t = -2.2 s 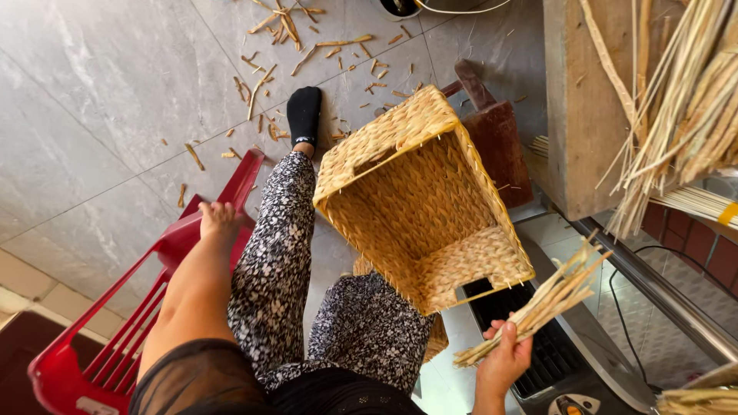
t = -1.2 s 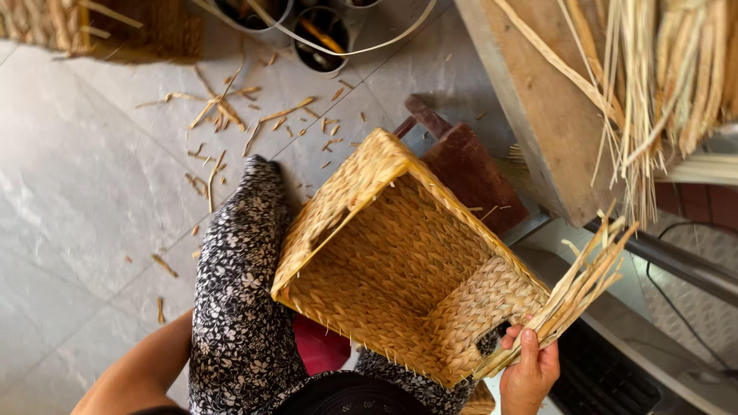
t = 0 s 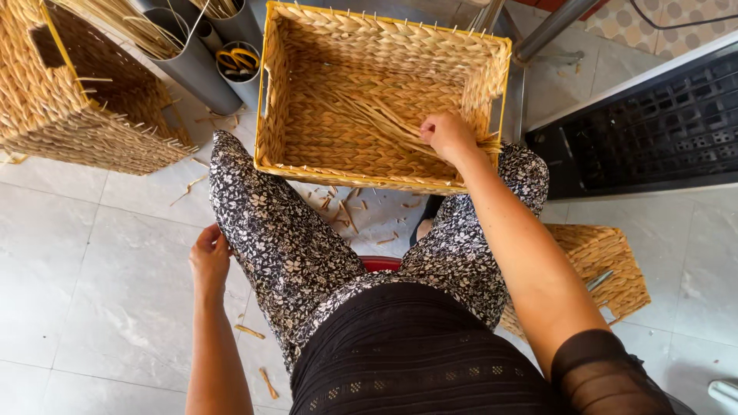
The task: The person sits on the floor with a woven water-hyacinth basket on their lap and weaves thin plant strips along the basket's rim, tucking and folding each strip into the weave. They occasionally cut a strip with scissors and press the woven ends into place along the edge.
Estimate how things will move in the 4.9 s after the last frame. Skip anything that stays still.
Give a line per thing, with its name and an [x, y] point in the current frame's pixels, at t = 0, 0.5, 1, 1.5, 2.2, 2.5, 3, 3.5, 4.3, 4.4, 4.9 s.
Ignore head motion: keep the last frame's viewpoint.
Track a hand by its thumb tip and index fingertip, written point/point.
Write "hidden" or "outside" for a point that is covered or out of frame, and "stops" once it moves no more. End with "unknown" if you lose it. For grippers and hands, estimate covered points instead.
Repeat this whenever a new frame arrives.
woven basket with yellow rim: [383, 98] [383, 98] [383, 98] [383, 98] [383, 98] [383, 98] [369, 99] [339, 116] [401, 123] [417, 142] [423, 188]
bundle of dried plant strips: [398, 124] [388, 132] [397, 136] [393, 129] [370, 126] [395, 172] stops
single flat plant strip: hidden [394, 117] [550, 113] [527, 213] [519, 217] [522, 221] [521, 225] [512, 198] [436, 292] [447, 295] [558, 265]
left hand: [227, 208]/[230, 202] [218, 184]/[214, 170] [340, 190]/[344, 176] [441, 155]/[474, 111] [418, 126]/[419, 73] [481, 131]/[473, 101] [494, 169]/[487, 124] [392, 187]/[409, 158] [405, 259]/[428, 230] [381, 252]/[420, 231] [366, 280]/[418, 257]
right hand: [396, 125]/[399, 114] [399, 115]/[400, 107] [541, 78]/[533, 58] [534, 187]/[514, 182] [526, 188]/[504, 183] [528, 190]/[508, 183] [528, 195]/[512, 185] [513, 154]/[498, 147] [450, 217]/[442, 218] [449, 238]/[452, 239] [590, 274]/[575, 256]

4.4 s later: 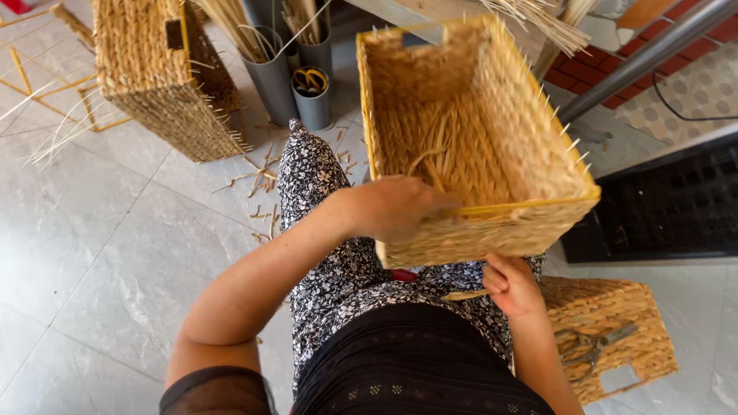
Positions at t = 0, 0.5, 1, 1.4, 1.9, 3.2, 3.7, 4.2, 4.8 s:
woven basket with yellow rim: [467, 144] [469, 188] [475, 180] [471, 177] [464, 173] [461, 175] [461, 170] [462, 172] [456, 164]
single flat plant strip: [473, 294] [585, 293] [533, 301] [466, 290] [450, 284] [428, 271] [424, 269] [414, 261] [412, 263]
left hand: [422, 227]/[461, 215] [405, 247]/[456, 237] [407, 235]/[412, 223] [383, 230]/[376, 217] [399, 237]/[397, 224] [389, 244]/[393, 221] [389, 235]/[388, 217] [382, 229]/[389, 219] [390, 222]/[389, 220]
right hand: [483, 237]/[485, 239] [619, 303]/[602, 287] [553, 323]/[543, 292] [482, 305]/[469, 286] [478, 301]/[462, 287] [449, 290]/[430, 269] [434, 295]/[418, 265] [423, 280]/[400, 236] [414, 280]/[406, 237]

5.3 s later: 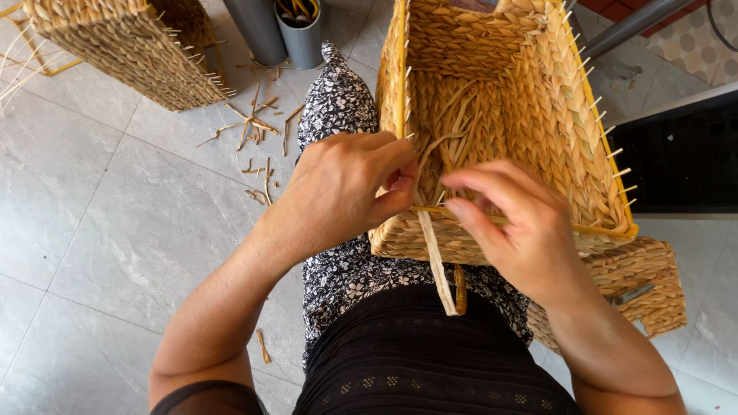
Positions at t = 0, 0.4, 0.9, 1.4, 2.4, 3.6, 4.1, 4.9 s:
woven basket with yellow rim: [502, 124] [499, 121] [495, 125] [493, 126] [500, 129] [507, 125] [494, 139] [502, 126]
single flat plant strip: [438, 267] [434, 258] [446, 254] [447, 253] [443, 230] [480, 143] [421, 99] [414, 140]
left hand: [402, 177]/[398, 176] [384, 194]/[386, 185] [391, 209]/[392, 197] [391, 203]/[390, 197] [380, 215]/[380, 209] [406, 217]/[404, 206] [400, 214]/[400, 205] [403, 209]/[399, 202]
right hand: [453, 209]/[455, 185] [419, 189]/[411, 184] [413, 195]/[412, 191] [404, 200]/[406, 199] [450, 238]/[461, 226] [468, 149]/[458, 145] [511, 217]/[498, 186] [417, 171]/[398, 142]

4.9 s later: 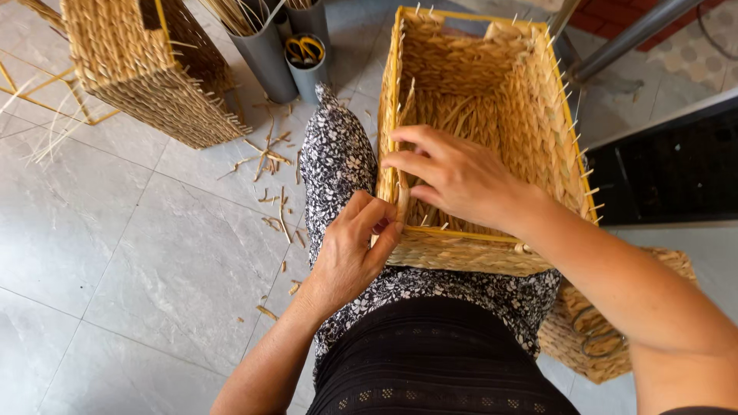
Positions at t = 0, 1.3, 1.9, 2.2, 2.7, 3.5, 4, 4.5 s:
single flat plant strip: [404, 161] [410, 178] [409, 181] [416, 178] [418, 180] [409, 174] [422, 323] [491, 323]
left hand: [397, 225]/[393, 218] [395, 233]/[391, 218] [397, 237]/[390, 216] [395, 228]/[393, 219] [398, 230]/[399, 219] [394, 222]/[391, 214] [398, 220]/[392, 214] [390, 234]/[408, 220]
right hand: [410, 189]/[390, 164] [411, 169]/[399, 177] [409, 188]/[400, 194] [409, 186]/[399, 195] [400, 199]/[402, 209] [394, 256]/[397, 250] [427, 295]/[405, 276] [457, 321]/[449, 300]

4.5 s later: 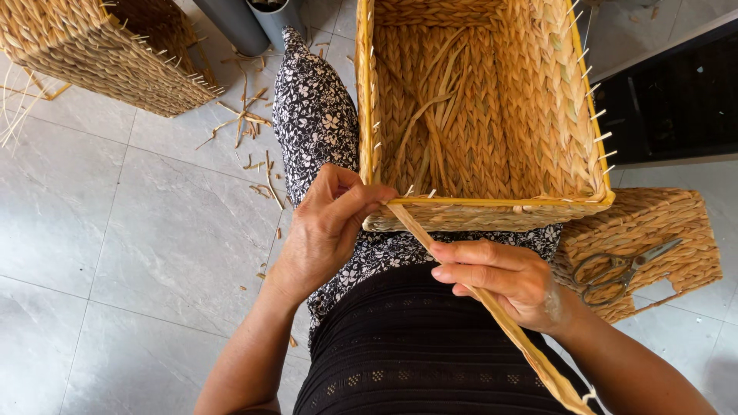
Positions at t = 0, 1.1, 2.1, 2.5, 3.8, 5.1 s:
single flat plant strip: [484, 297] [421, 121] [401, 139] [398, 145] [472, 289] [420, 118]
left hand: [370, 207]/[389, 191] [391, 209]/[387, 187] [387, 212]/[378, 183] [387, 198]/[383, 186] [382, 204]/[394, 184] [391, 191]/[397, 192]
right hand: [449, 294]/[438, 274] [431, 91]/[420, 85] [402, 108]/[390, 123] [401, 129]/[391, 124] [448, 298]/[438, 278] [444, 88]/[439, 79]

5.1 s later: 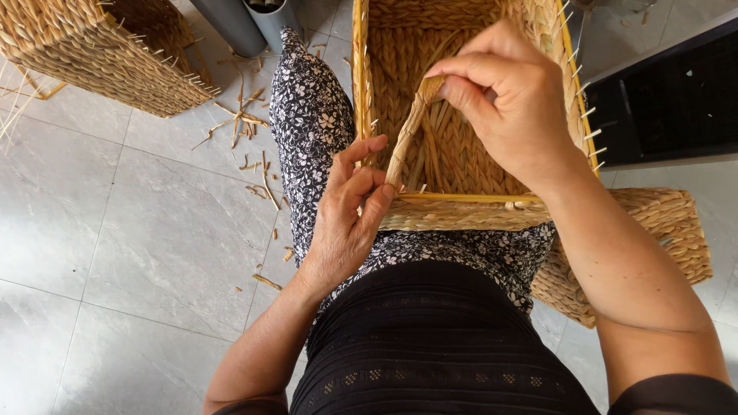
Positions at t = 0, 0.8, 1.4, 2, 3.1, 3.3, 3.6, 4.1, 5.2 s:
single flat plant strip: [415, 115] [415, 149] [415, 151] [396, 148] [464, 264] [446, 303] [441, 108] [417, 129] [411, 168]
left hand: [387, 188]/[392, 189] [391, 207]/[385, 194] [389, 206]/[384, 193] [390, 188]/[386, 188] [395, 205]/[400, 189] [399, 202]/[411, 190] [398, 199]/[402, 186] [401, 204]/[397, 196] [404, 199]/[398, 186]
right hand: [438, 85]/[433, 76] [424, 124]/[406, 122] [418, 135]/[403, 136] [420, 226]/[423, 207] [458, 278]/[456, 261] [444, 308]/[440, 294] [436, 104]/[428, 103] [434, 105]/[431, 94] [418, 152]/[404, 137]

